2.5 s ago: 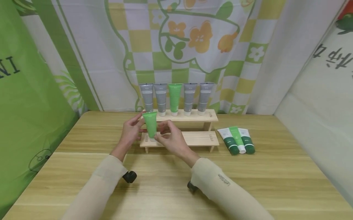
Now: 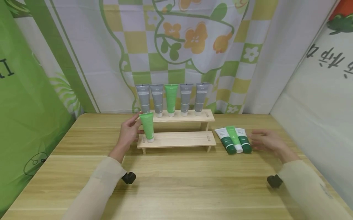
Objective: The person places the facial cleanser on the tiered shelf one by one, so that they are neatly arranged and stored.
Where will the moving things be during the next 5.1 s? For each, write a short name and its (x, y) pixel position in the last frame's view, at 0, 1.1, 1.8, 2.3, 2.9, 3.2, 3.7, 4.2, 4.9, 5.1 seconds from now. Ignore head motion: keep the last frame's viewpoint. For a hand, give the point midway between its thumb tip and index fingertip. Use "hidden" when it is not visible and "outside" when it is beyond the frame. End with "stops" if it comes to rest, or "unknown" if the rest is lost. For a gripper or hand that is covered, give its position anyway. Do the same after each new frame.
white and dark green cleanser tube: (244, 141) (243, 140) (243, 139) (244, 140) (243, 137) (241, 136) (229, 132) (216, 130) (194, 130) (187, 130)
right hand: (252, 133) (245, 137) (243, 138) (246, 139) (246, 135) (243, 133) (232, 130) (219, 130) (198, 130) (192, 131)

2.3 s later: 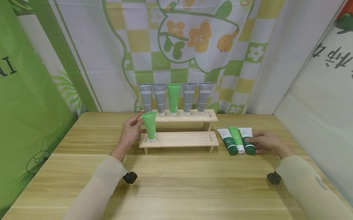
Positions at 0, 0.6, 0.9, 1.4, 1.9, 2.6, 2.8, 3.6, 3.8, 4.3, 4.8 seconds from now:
white and dark green cleanser tube: (248, 141) (247, 138) (244, 136) (233, 133) (219, 131) (197, 130) (190, 130) (171, 128) (169, 127) stops
right hand: (249, 139) (249, 136) (246, 134) (236, 131) (222, 130) (201, 131) (194, 131) (175, 128) (173, 128) stops

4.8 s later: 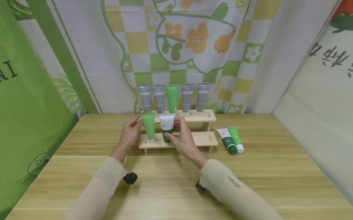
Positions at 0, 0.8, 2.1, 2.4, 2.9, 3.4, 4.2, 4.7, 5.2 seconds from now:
right hand: (171, 128) (172, 131) (218, 133) (229, 134) (242, 132) (242, 132) (239, 135) (237, 137) (237, 137)

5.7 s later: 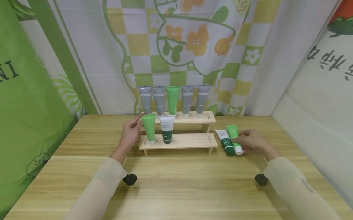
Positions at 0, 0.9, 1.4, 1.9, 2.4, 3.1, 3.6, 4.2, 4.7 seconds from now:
light green cleanser tube: (235, 138) (221, 136) (222, 140) (218, 140) (206, 133) (195, 126) (189, 125) stops
right hand: (236, 137) (222, 135) (224, 139) (220, 139) (209, 133) (198, 127) (192, 127) stops

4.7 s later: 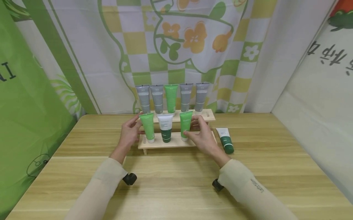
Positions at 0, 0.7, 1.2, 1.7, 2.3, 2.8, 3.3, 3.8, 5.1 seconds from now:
white and dark green cleanser tube: (225, 140) (225, 140) (225, 140) (225, 140) (225, 140) (225, 140) (225, 139) (223, 139) (225, 131)
right hand: (189, 126) (191, 129) (205, 132) (222, 131) (232, 131) (232, 133) (228, 136) (224, 138) (227, 129)

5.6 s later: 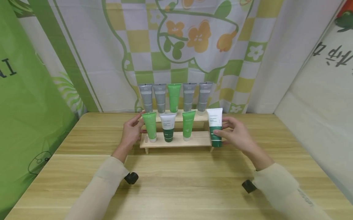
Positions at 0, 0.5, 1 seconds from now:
white and dark green cleanser tube: (216, 126) (208, 124) (205, 125)
right hand: (218, 126) (212, 124) (208, 125)

